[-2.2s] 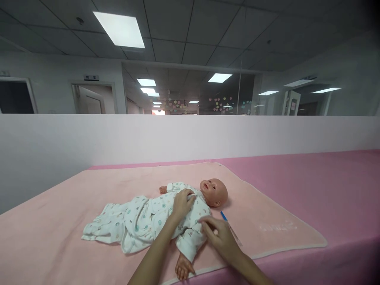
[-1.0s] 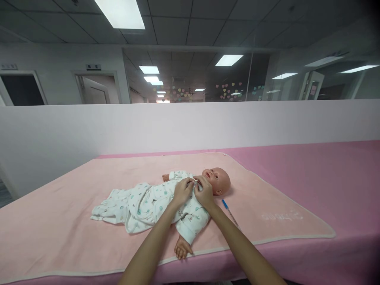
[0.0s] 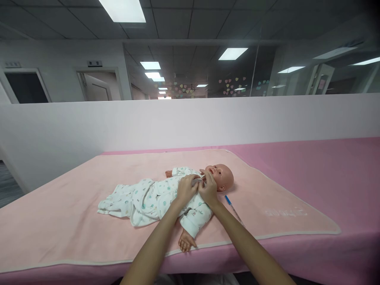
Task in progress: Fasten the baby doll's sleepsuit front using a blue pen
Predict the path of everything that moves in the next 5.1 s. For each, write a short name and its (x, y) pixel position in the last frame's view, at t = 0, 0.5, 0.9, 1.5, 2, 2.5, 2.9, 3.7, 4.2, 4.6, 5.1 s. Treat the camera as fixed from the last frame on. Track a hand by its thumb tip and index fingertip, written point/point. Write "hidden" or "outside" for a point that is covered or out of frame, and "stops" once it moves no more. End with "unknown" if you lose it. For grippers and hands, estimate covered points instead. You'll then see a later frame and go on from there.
left hand: (198, 182)/(201, 178) (197, 182)/(201, 180) (196, 182)/(200, 181) (196, 184)/(200, 183) (195, 184)/(200, 184) (195, 182)/(200, 181) (194, 177)/(197, 176) (186, 187)/(188, 184) stops
right hand: (204, 182)/(200, 171) (203, 185)/(196, 174) (204, 185)/(197, 175) (204, 185)/(197, 176) (204, 185)/(197, 176) (202, 183)/(195, 177) (202, 180)/(197, 177) (194, 181)/(194, 182) (194, 182)/(193, 183) stops

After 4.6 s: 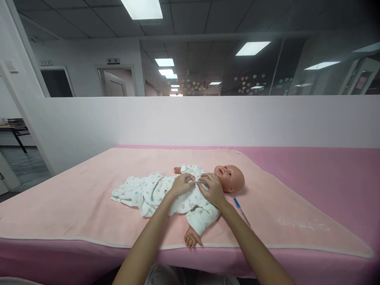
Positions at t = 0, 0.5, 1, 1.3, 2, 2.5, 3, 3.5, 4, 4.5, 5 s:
left hand: (194, 184)/(196, 183) (194, 184)/(197, 183) (196, 185)/(197, 183) (195, 183)/(197, 183) (185, 178)/(189, 181) (182, 187)/(183, 187) (182, 182)/(182, 184) (180, 189)/(184, 186) (180, 187)/(185, 181) (181, 187)/(183, 185) (182, 187)/(185, 185)

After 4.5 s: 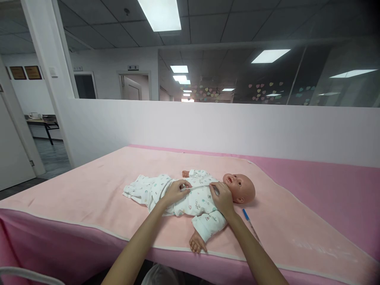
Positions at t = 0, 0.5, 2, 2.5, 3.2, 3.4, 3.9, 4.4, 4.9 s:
blue-capped pen: (251, 225) (251, 225) (251, 225) (251, 225) (251, 226) (250, 225) (220, 186) hidden hidden
left hand: (189, 190)/(191, 189) (190, 191)/(192, 189) (188, 186)/(188, 189) (202, 172)/(204, 172) (207, 179)/(209, 178) (204, 175)/(206, 175) (204, 175)/(206, 175) (199, 175)/(201, 172) (197, 173)/(200, 174)
right hand: (212, 186)/(210, 187) (212, 186)/(210, 187) (212, 186)/(210, 186) (222, 186)/(217, 181) (258, 236)/(258, 236) (264, 238)/(261, 239) (229, 190)/(225, 189) (210, 184)/(207, 185) (209, 183)/(207, 184)

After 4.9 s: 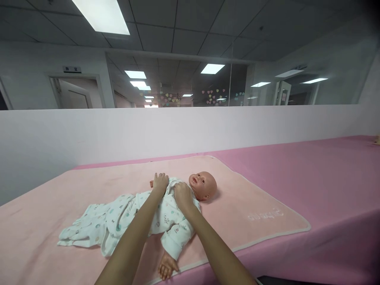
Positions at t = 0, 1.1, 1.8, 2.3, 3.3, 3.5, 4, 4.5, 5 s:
left hand: (165, 180)/(168, 180) (162, 190)/(162, 183) (171, 193)/(164, 181) stops
right hand: (177, 188)/(175, 189) (207, 173)/(205, 170) (213, 180)/(207, 178) (212, 178)/(204, 179) unknown

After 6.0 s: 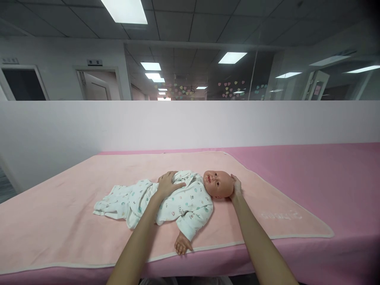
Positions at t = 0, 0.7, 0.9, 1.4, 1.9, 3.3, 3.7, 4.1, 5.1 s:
blue-capped pen: hidden hidden hidden hidden hidden hidden (198, 172) (187, 170) (180, 175)
right hand: (230, 174)/(218, 176) (223, 174)/(214, 177) (223, 175)/(214, 177) (225, 173)/(215, 176) (232, 170)/(227, 169) (192, 178)/(189, 177) (205, 169)/(204, 167) (202, 169)/(201, 168) (191, 174)/(191, 175)

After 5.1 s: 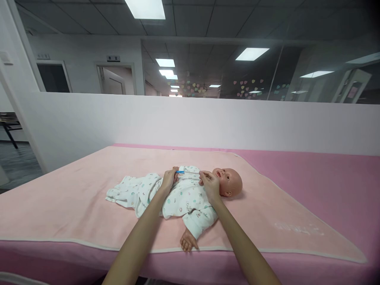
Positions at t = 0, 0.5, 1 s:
blue-capped pen: (189, 173) (188, 174) (234, 199)
left hand: (177, 168)/(177, 178) (177, 168)/(174, 178) (184, 167)/(187, 174)
right hand: (201, 172)/(200, 174) (200, 173)/(199, 175) (252, 213)/(254, 209)

